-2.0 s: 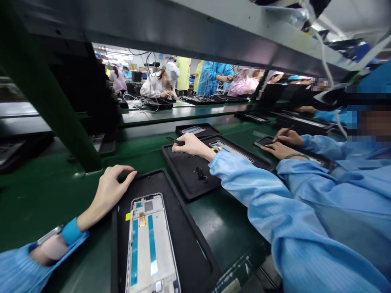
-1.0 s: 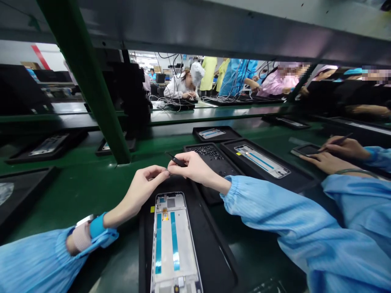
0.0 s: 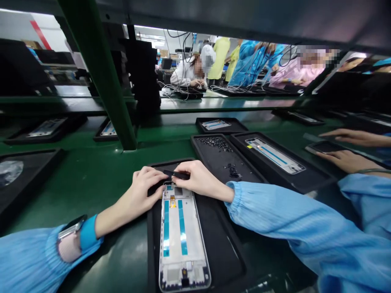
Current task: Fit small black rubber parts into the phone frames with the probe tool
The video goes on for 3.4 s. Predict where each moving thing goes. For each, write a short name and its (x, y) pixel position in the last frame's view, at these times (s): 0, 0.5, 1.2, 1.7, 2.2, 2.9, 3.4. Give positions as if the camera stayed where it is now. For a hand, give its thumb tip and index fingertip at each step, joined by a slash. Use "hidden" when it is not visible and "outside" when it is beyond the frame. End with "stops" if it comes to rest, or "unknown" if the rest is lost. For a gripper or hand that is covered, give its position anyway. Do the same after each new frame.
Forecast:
black probe tool: (176, 174) (176, 181) (170, 188) (168, 189) (174, 174) (180, 160) (182, 166)
left hand: (163, 184)/(167, 179) (165, 188)/(168, 188) (163, 189)/(167, 188) (166, 190)/(170, 187) (166, 188)/(169, 190) (168, 189)/(167, 191) (164, 185)/(166, 192)
right hand: (174, 179)/(174, 182) (177, 185)/(175, 185) (176, 190)/(175, 187) (176, 188)/(174, 188) (176, 183)/(175, 184) (172, 169)/(174, 178) (170, 172)/(175, 171)

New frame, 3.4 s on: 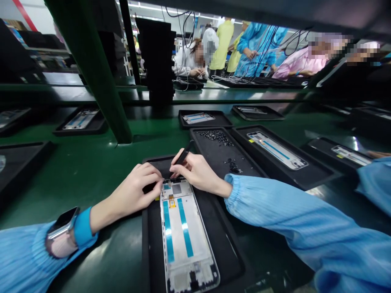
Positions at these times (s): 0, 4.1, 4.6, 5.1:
black probe tool: (180, 160) hidden hidden (182, 132)
right hand: (168, 167)/(173, 166) (213, 138)/(215, 138) (203, 129)/(203, 126) (176, 145)/(174, 143)

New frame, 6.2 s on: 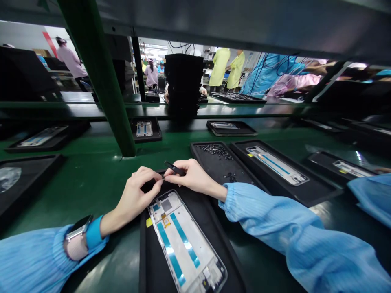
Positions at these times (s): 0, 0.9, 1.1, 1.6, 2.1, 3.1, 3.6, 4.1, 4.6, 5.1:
black probe tool: (175, 168) (162, 193) (162, 194) (159, 199) (161, 180) (150, 179) (144, 173) (156, 173) (172, 173) (168, 176)
small black rubber part: (163, 178) (156, 201) (155, 202) hidden hidden hidden hidden hidden hidden hidden
left hand: (161, 180)/(162, 183) (150, 201)/(154, 200) (151, 201)/(154, 201) (151, 203)/(157, 202) (152, 205)/(155, 205) unknown
right hand: (166, 178)/(165, 179) (162, 198)/(158, 197) (162, 200)/(159, 198) (163, 201)/(159, 200) (161, 196)/(158, 196) (153, 193)/(151, 191) (144, 193)/(148, 190) unknown

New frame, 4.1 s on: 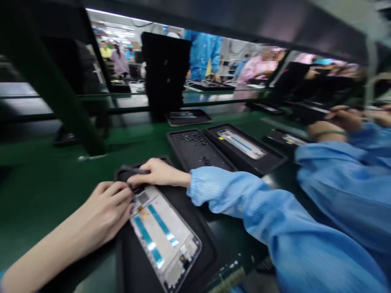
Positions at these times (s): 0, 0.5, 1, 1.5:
black probe tool: (130, 170) (146, 167) (143, 171) (141, 169)
left hand: (128, 207)/(130, 210) (130, 200)/(130, 210) (128, 193)/(131, 205) (127, 192)/(132, 201)

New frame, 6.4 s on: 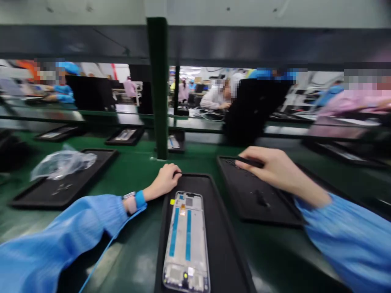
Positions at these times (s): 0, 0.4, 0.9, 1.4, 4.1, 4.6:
black probe tool: (249, 162) (240, 159) (240, 160) (243, 162) (193, 190) (194, 193)
left hand: (184, 175)/(184, 175) (180, 179)/(181, 180) (180, 178)/(179, 180) (181, 178)/(180, 180) (183, 199)/(179, 202) (181, 184)/(179, 188)
right hand: (241, 167)/(241, 164) (234, 160)/(236, 164) (238, 165)/(233, 164) (238, 168)/(236, 167) (186, 198)/(190, 197) (193, 204)/(193, 202)

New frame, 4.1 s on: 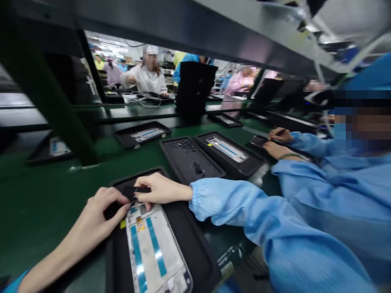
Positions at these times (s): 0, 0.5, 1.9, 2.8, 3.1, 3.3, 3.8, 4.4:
black probe tool: (138, 190) (141, 192) (187, 122) (147, 173) (147, 174) (147, 175) (145, 180) (146, 176)
black tray with silver phone frame: (144, 134) (144, 134) (156, 237) (167, 237) stops
left hand: (128, 205)/(125, 210) (123, 189)/(123, 194) (101, 185)/(104, 179) (129, 192)/(132, 192) (130, 192)/(132, 194) (130, 191)/(132, 194) (130, 191)/(132, 193) (136, 189)/(138, 191)
right hand: (132, 202)/(136, 199) (141, 203)/(141, 201) (173, 132)/(175, 131) (145, 184)/(143, 187) (145, 183)/(143, 186) (145, 185)/(144, 189) (144, 187)/(144, 190) (142, 185)/(140, 189)

